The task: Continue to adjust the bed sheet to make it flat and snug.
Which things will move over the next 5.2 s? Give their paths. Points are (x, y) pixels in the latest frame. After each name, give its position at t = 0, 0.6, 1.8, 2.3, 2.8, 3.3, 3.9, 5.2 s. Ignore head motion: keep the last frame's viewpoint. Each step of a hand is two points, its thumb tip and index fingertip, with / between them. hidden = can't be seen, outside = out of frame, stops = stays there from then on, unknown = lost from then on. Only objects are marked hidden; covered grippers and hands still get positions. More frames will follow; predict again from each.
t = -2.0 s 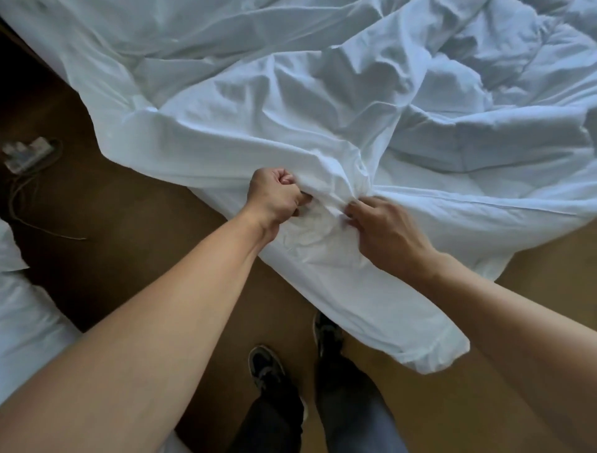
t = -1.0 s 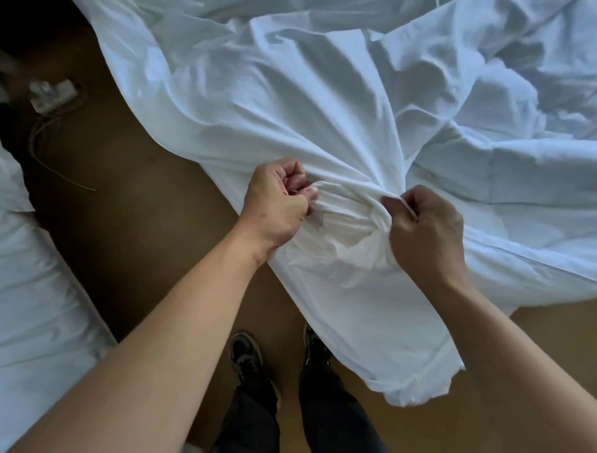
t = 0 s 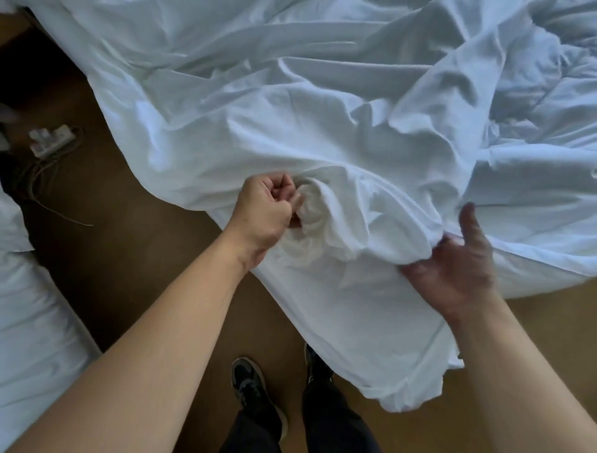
white duvet cover: (312, 131) (296, 144) (298, 155) (308, 148) (296, 156) (318, 167) (328, 160) (341, 162)
white quilted duvet: (546, 149) (546, 149) (546, 149) (546, 149) (546, 149) (545, 171) (557, 175) (576, 142)
left hand: (297, 196)/(284, 202) (285, 247)/(265, 266) (289, 325)/(290, 347) (307, 346)/(317, 345) (282, 307)/(284, 326) (292, 290)/(268, 320) (273, 303)/(241, 326) (303, 285)/(290, 301)
right hand: (457, 201)/(409, 207) (315, 254)/(308, 241) (401, 197)/(407, 203) (273, 242)/(290, 202) (338, 281)/(336, 301) (349, 256)/(349, 251) (360, 280)/(361, 285) (429, 285)/(424, 283)

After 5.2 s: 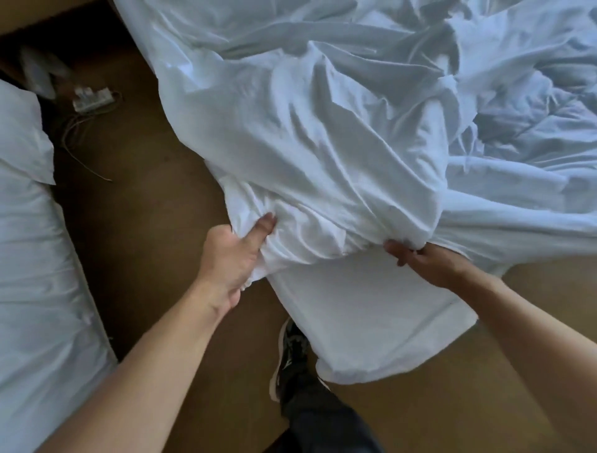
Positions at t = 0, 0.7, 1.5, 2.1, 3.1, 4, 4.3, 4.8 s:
white duvet cover: (326, 121) (359, 177) (387, 182) (372, 174) (302, 98) (277, 96) (304, 125) (317, 147)
white quilted duvet: (532, 154) (556, 173) (555, 189) (553, 198) hidden hidden hidden (484, 158)
left hand: (275, 209)/(264, 234) (283, 312)/(265, 324) (345, 360)/(329, 371) (344, 374)/(326, 369) (326, 243)/(315, 243) (204, 133)/(197, 140) (222, 163)/(231, 184) (225, 144)/(236, 168)
right hand: (382, 241)/(384, 251) (460, 240)/(470, 265) (471, 279)/(480, 280) (330, 319)/(344, 269) (246, 181)/(274, 182) (230, 118)/(240, 109) (282, 235)/(326, 202) (315, 244)/(312, 232)

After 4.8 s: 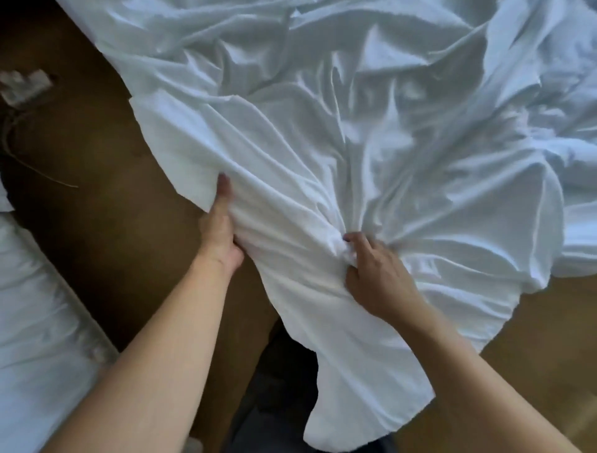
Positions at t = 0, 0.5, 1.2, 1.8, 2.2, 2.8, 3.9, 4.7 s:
white duvet cover: (345, 154) (346, 177) (336, 124) (465, 90) (492, 59) (592, 32) outside outside
white quilted duvet: (571, 159) outside outside outside outside outside outside outside
left hand: (231, 169)/(243, 186) (320, 242)/(310, 242) (347, 225)/(307, 204) (575, 162)/(521, 146) (540, 153)/(541, 131) outside outside outside
right hand: (354, 271)/(349, 257) (358, 316)/(356, 314) (472, 202)/(497, 216) (526, 151)/(545, 121) (589, 67)/(587, 75) (591, 62)/(595, 66) outside outside

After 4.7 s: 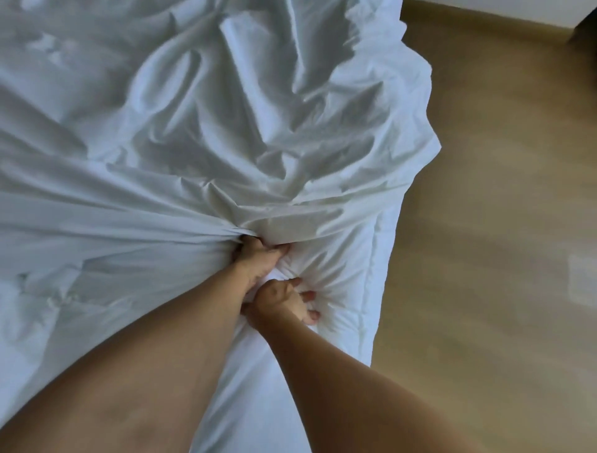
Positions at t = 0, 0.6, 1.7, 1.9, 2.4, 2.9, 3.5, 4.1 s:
white duvet cover: (205, 131) (223, 122) (263, 77) (273, 44) outside outside outside outside
white quilted duvet: (322, 299) (322, 299) (322, 299) (322, 299) (386, 64) (288, 57) (366, 46) (363, 51)
left hand: (294, 242)/(274, 243) (295, 237)/(257, 240) (367, 250)/(344, 229) (344, 185)/(314, 159) (326, 32)/(329, 38) (327, 41)/(324, 56) (338, 29)/(326, 45) (294, 23)/(285, 38)
right hand: (241, 305)/(297, 283) (377, 183)/(373, 185) (405, 145)/(389, 135) (400, 74)/(382, 60) (344, 42)/outside outside outside outside

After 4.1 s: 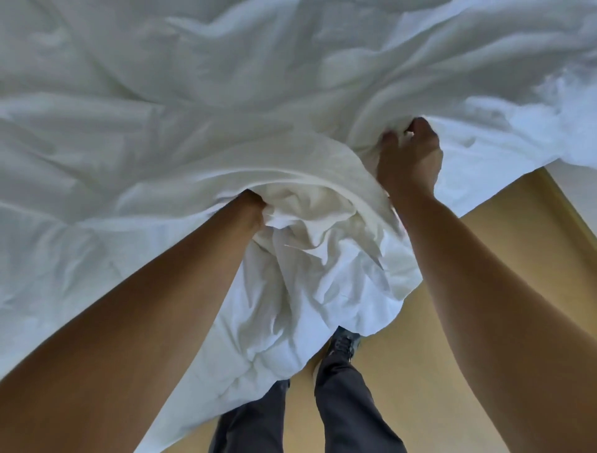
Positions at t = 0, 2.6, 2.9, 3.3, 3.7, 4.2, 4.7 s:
white duvet cover: (289, 107) (254, 124) (272, 113) (231, 108) (244, 70) (238, 64) (240, 31)
white quilted duvet: (243, 318) (92, 344) (62, 362) (21, 278) (22, 227) (29, 178) outside
left hand: (263, 197)/(262, 193) (269, 316)/(260, 267) (111, 168)/(106, 147) (235, 259)/(227, 193) (218, 136)/(221, 127) (279, 185)/(281, 146) (234, 178)/(220, 148)
right hand: (389, 135)/(394, 140) (332, 212)/(336, 198) (311, 225)/(313, 215) (324, 219)/(327, 208) (309, 203)/(295, 200) (341, 168)/(328, 152) (259, 138)/(247, 148)

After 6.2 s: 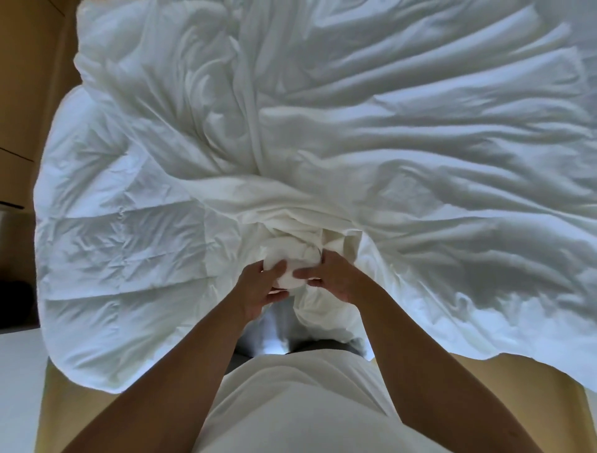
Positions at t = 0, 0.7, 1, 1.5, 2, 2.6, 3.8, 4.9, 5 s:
white duvet cover: (359, 145) (340, 128) (337, 132) (335, 129) (315, 135) (236, 165) (241, 203) (282, 141) (292, 137)
white quilted duvet: (131, 243) (114, 256) (110, 260) (104, 263) (92, 270) (95, 260) (122, 255) (119, 230) (126, 229)
left hand: (287, 261)/(287, 264) (288, 271)/(288, 263) (280, 273)/(278, 270) (271, 264)/(276, 264) (261, 274)/(261, 274) (125, 327)/(130, 322) (160, 330)/(177, 315) (226, 265)/(226, 238) (224, 267)/(233, 238)
right hand: (292, 274)/(293, 259) (284, 256)/(285, 261) (297, 265)/(295, 255) (274, 275)/(278, 258) (244, 271)/(260, 271) (216, 293)/(231, 292) (218, 316)/(232, 309) (263, 273)/(253, 257) (271, 280)/(257, 258)

